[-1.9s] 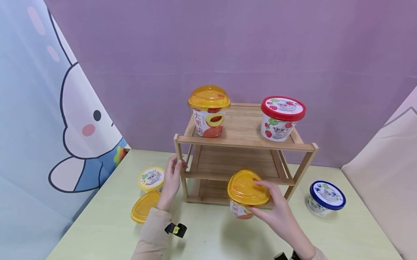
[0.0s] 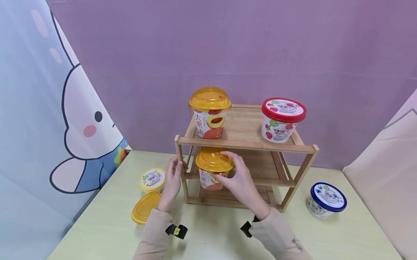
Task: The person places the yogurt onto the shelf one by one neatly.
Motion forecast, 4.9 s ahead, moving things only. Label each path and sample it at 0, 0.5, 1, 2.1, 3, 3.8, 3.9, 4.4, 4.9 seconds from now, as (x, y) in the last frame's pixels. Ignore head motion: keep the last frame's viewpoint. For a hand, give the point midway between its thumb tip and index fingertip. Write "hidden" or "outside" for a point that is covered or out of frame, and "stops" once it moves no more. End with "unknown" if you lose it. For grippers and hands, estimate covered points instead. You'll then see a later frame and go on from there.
peach yogurt cup with orange lid: (213, 168) (210, 166) (208, 163) (208, 159) stops
right hand: (216, 164) (213, 160) (211, 153) (210, 147) (240, 186) (314, 205) (320, 203) (325, 195) (324, 194)

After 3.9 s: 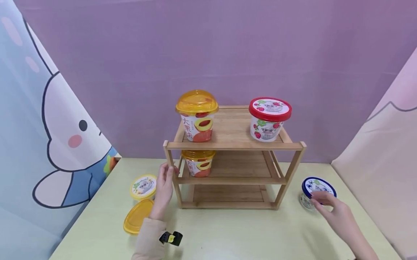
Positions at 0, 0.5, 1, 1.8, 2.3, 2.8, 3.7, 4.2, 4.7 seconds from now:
blueberry yogurt cup with blue lid: (317, 192) (317, 192) (314, 192) (315, 192) (315, 192) (315, 192) (320, 188) (320, 189) (307, 191)
right hand: (311, 198) (315, 190) (315, 189) (314, 191) (314, 190) (315, 192) (321, 184) (320, 185) (307, 191)

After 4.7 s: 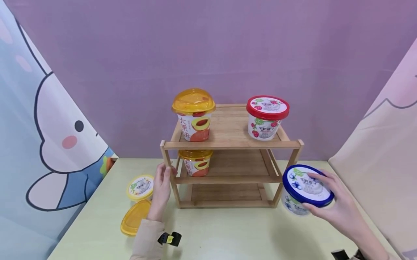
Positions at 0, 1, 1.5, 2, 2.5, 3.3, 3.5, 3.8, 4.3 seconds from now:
blueberry yogurt cup with blue lid: (305, 190) (262, 170) (258, 165) (257, 163) stops
right hand: (305, 189) (260, 164) (258, 152) (259, 150) (258, 148) (261, 149) (265, 152) (268, 162) (288, 171)

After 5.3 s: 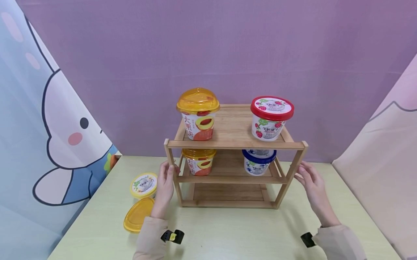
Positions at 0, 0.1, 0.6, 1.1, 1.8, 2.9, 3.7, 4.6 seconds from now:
peach yogurt cup with orange lid: (138, 216) (138, 216) (138, 216) (138, 216) (138, 216) (138, 216) (146, 219) (146, 219)
left hand: (171, 164) (171, 164) (171, 164) (170, 163) (155, 171) (145, 205) (150, 214) (149, 216)

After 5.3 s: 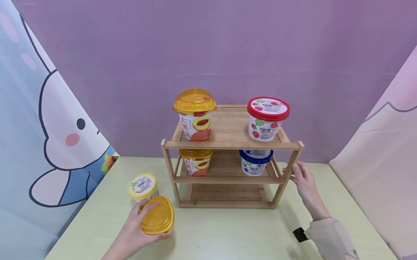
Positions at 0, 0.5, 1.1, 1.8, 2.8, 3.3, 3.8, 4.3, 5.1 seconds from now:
peach yogurt cup with orange lid: (158, 216) (190, 214) (226, 207) (248, 202) (255, 196) (254, 194) (254, 193) stops
left hand: (164, 219) (194, 220) (230, 212) (252, 206) (258, 196) (256, 190) (256, 187) stops

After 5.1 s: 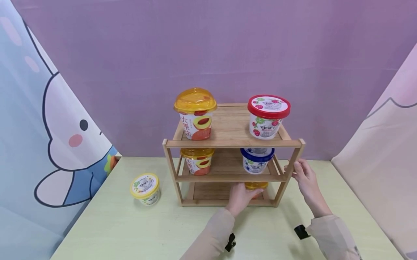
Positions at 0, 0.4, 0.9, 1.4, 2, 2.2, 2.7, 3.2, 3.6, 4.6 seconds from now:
left hand: (256, 183) (252, 184) (242, 190) (235, 199) (215, 202) (204, 200) (179, 200) (158, 196) (150, 192) (151, 187)

